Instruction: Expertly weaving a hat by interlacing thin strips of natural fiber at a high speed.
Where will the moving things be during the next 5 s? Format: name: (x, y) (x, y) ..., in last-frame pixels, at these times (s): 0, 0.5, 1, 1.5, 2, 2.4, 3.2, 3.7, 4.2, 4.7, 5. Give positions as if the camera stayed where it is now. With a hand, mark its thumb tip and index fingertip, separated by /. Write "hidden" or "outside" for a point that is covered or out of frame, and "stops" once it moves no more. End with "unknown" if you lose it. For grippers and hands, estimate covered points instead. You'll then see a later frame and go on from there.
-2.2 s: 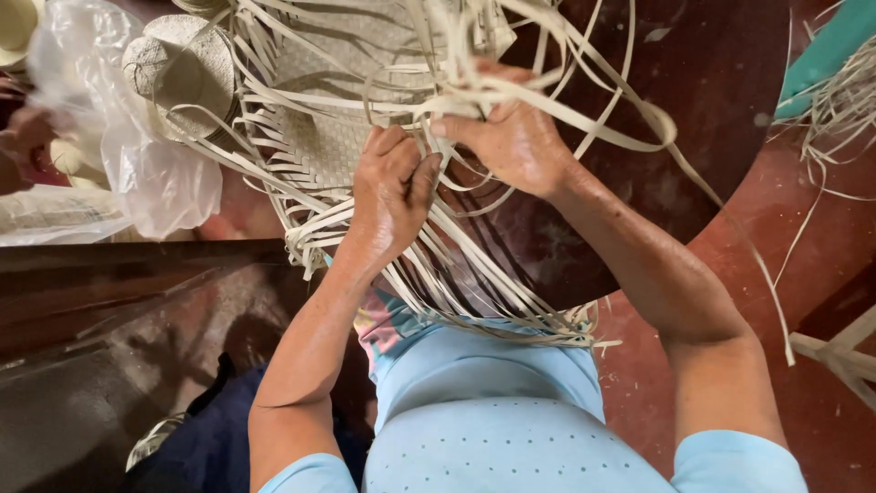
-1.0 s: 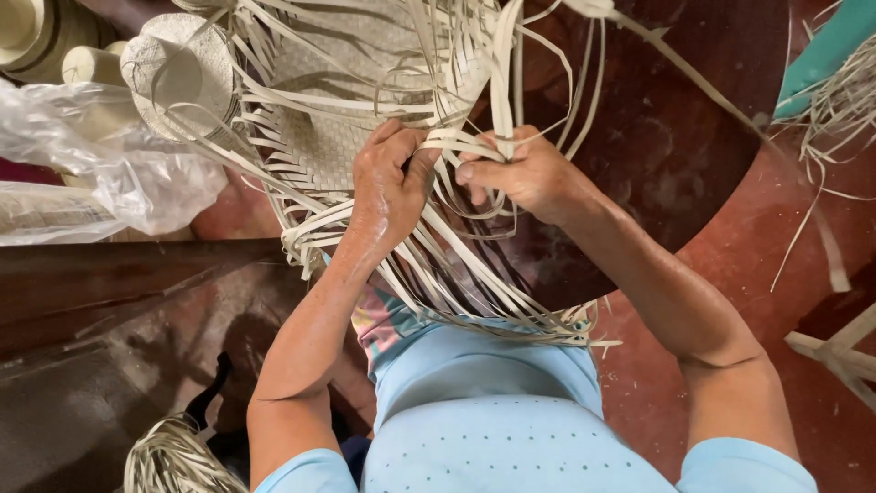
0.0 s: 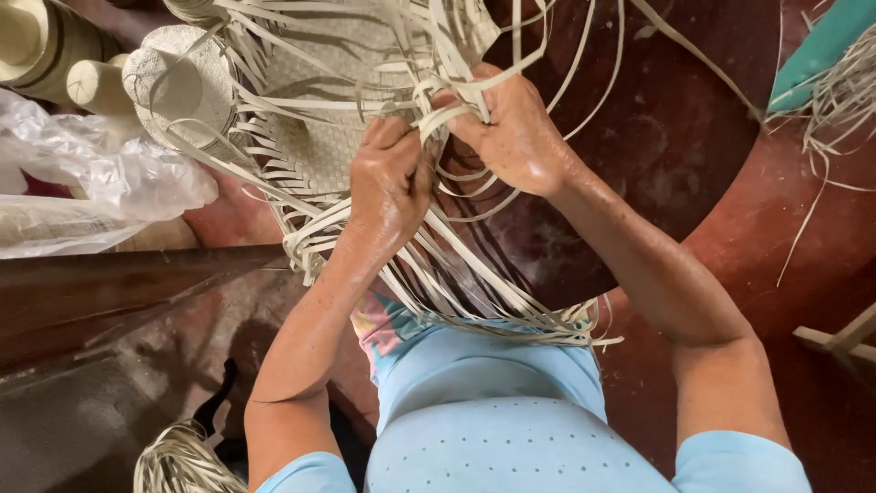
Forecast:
partly woven straw hat with loose fiber strips: (376, 110) (373, 112) (375, 114) (376, 112) (376, 109) (390, 127) (383, 128) (371, 134) stops
left hand: (417, 143)/(429, 159) (433, 138)/(434, 145) (445, 145)/(438, 159) (452, 160)/(452, 151) (416, 122)/(426, 147) outside/(288, 15) (475, 173)/(451, 166) (469, 172)/(435, 175) (453, 155)/(427, 180) (419, 148)/(417, 191) (424, 250)/(413, 280)
right hand: (441, 114)/(431, 107) (433, 133)/(430, 110) (467, 194)/(477, 185) (540, 275)/(505, 255) (478, 217)/(494, 233) (487, 225)/(497, 246) (473, 247)/(481, 246) (463, 186)/(446, 158) (449, 180)/(447, 169) (452, 189)/(460, 174) (444, 205)/(457, 217)

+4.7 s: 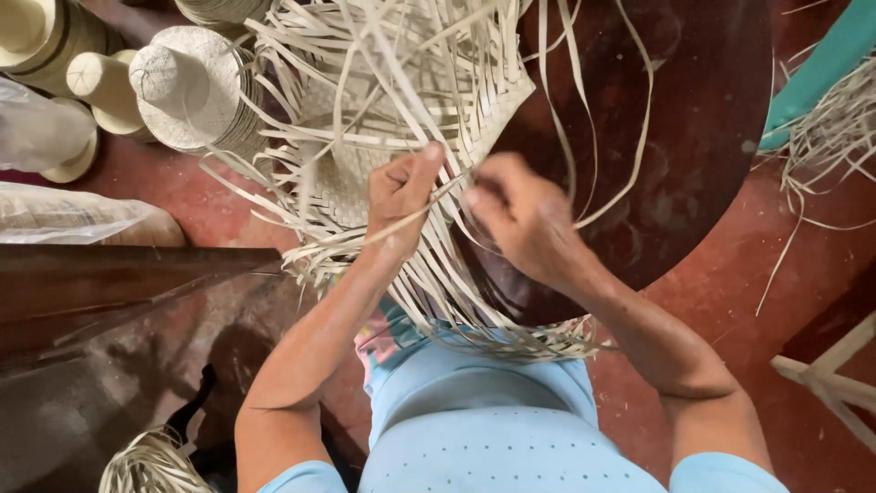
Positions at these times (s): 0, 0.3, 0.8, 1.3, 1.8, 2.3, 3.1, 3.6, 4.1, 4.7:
left hand: (437, 154)/(431, 196) (437, 253)/(424, 282) (424, 194)/(414, 200) (420, 195)/(421, 206) (420, 185)/(424, 180) (429, 191)/(429, 200) (435, 183)/(439, 182) (441, 191)/(428, 204) (428, 175)/(423, 202) (440, 179)/(426, 203)
right hand: (468, 194)/(475, 181) (456, 211)/(467, 224) (448, 210)/(458, 224) (445, 184)/(434, 177) (428, 182)/(424, 182) (446, 210)/(439, 200) (452, 213)/(451, 215) (467, 176)/(437, 162) (450, 216)/(452, 209) (453, 214)/(452, 219)

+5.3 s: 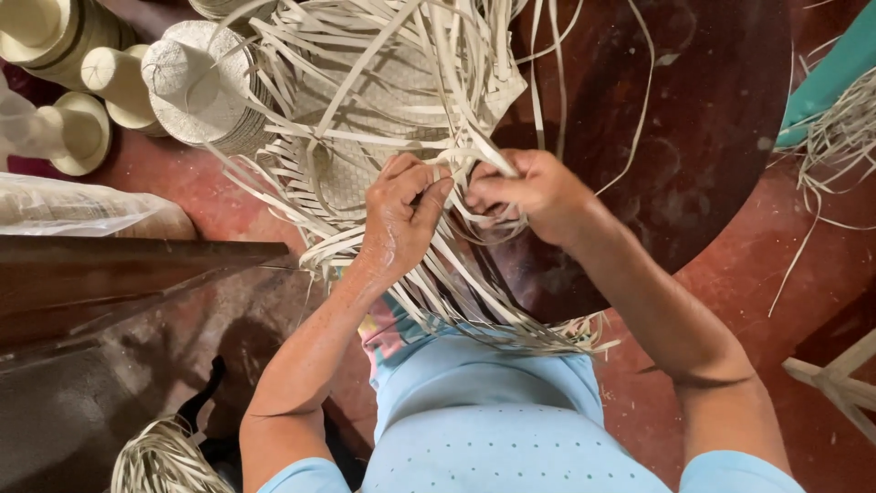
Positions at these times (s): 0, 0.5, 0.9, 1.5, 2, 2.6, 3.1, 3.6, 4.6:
left hand: (448, 175)/(444, 190) (445, 176)/(442, 191) (452, 184)/(437, 202) (452, 175)/(440, 191) (453, 168)/(449, 187) (459, 170)/(458, 178) (451, 172)/(451, 176) (456, 169)/(439, 187) (455, 172)/(450, 184)
right hand: (465, 191)/(466, 185) (467, 196)/(467, 192) (466, 177)/(467, 181) (450, 159)/(454, 154) (476, 211)/(478, 209) (482, 219)/(469, 198) (502, 188)/(490, 182) (475, 198)/(472, 196) (468, 133)/(467, 147)

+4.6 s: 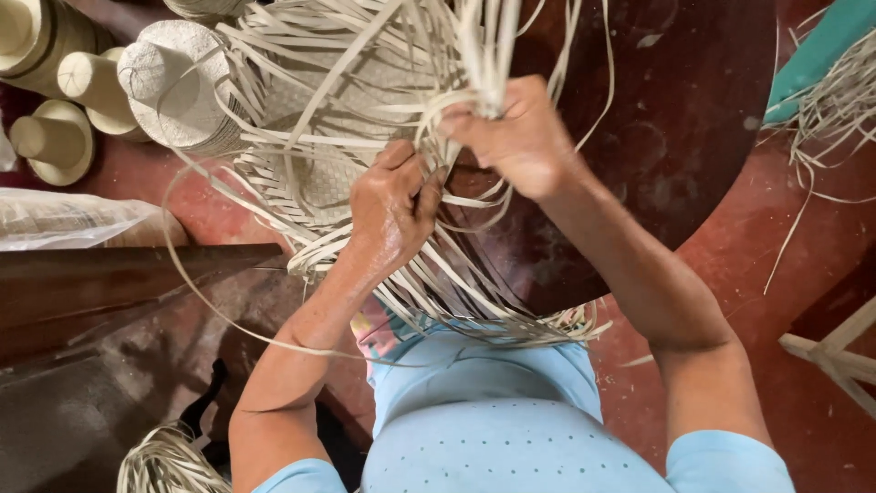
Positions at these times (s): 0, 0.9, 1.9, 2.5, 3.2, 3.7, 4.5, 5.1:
partly woven straw hat with loose fiber strips: (381, 134) (381, 133) (374, 133) (374, 130) (372, 129) (366, 126) (358, 149) (365, 138)
left hand: (434, 168)/(430, 180) (452, 166)/(435, 183) (447, 184)/(425, 178) (450, 160)/(417, 172) (443, 134)/(423, 166) (385, 176)/(383, 184) (158, 488)/(151, 470) (209, 261)/(107, 311)
right hand: (445, 127)/(445, 141) (448, 226)/(469, 179) (481, 255)/(476, 248) (458, 174)/(444, 161) (438, 199)/(441, 198) (436, 189)/(439, 206) (437, 188)/(434, 201) (429, 194)/(427, 198)

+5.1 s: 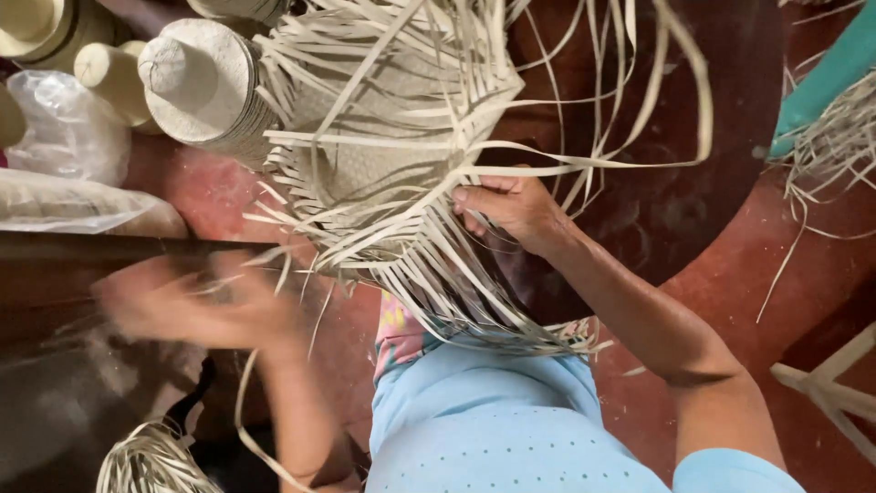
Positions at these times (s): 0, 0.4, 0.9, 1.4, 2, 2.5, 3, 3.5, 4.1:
left hand: (232, 249)/(130, 290) (440, 182)/(429, 190) (436, 193)/(432, 194) (424, 190)/(425, 201) (438, 188)/(436, 182) (436, 178)/(437, 183) (440, 178)/(441, 181) (442, 179)/(441, 180) (441, 170)/(440, 185)
right hand: (454, 197)/(450, 202) (453, 193)/(456, 207) (450, 194)/(451, 205) (431, 175)/(410, 160) (436, 163)/(423, 164) (491, 170)/(479, 171) (453, 211)/(451, 202) (471, 180)/(447, 161) (451, 154)/(430, 144)

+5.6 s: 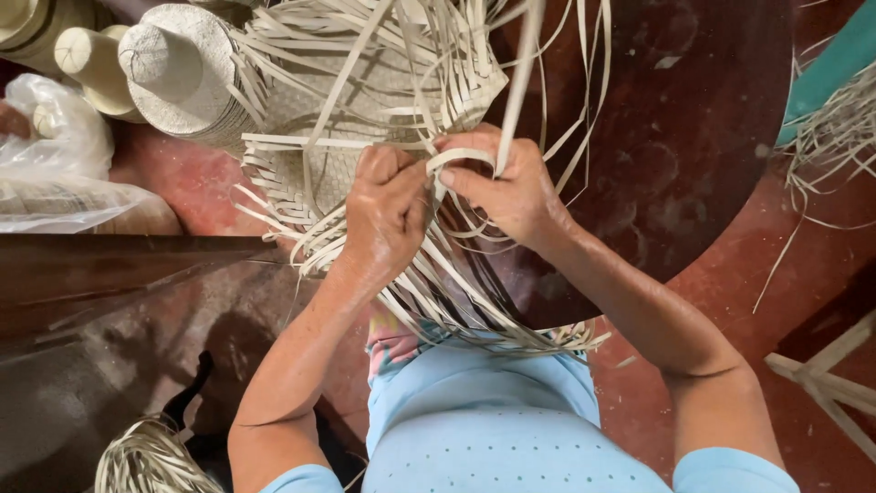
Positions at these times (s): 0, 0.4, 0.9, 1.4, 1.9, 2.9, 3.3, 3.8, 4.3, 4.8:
left hand: (418, 175)/(432, 190) (438, 168)/(432, 181) (431, 172)/(426, 193) (439, 172)/(428, 190) (438, 179)/(431, 183) (440, 165)/(424, 196) (439, 169)/(421, 192) (446, 173)/(432, 178) (430, 157)/(409, 193) (433, 163)/(416, 187)
right hand: (445, 177)/(437, 155) (440, 225)/(444, 209) (455, 202)/(451, 205) (445, 211)/(447, 206) (471, 175)/(466, 180) (464, 228)/(474, 219) (467, 189)/(466, 188) (475, 164)/(473, 180) (449, 130)/(436, 115) (454, 138)/(453, 132)

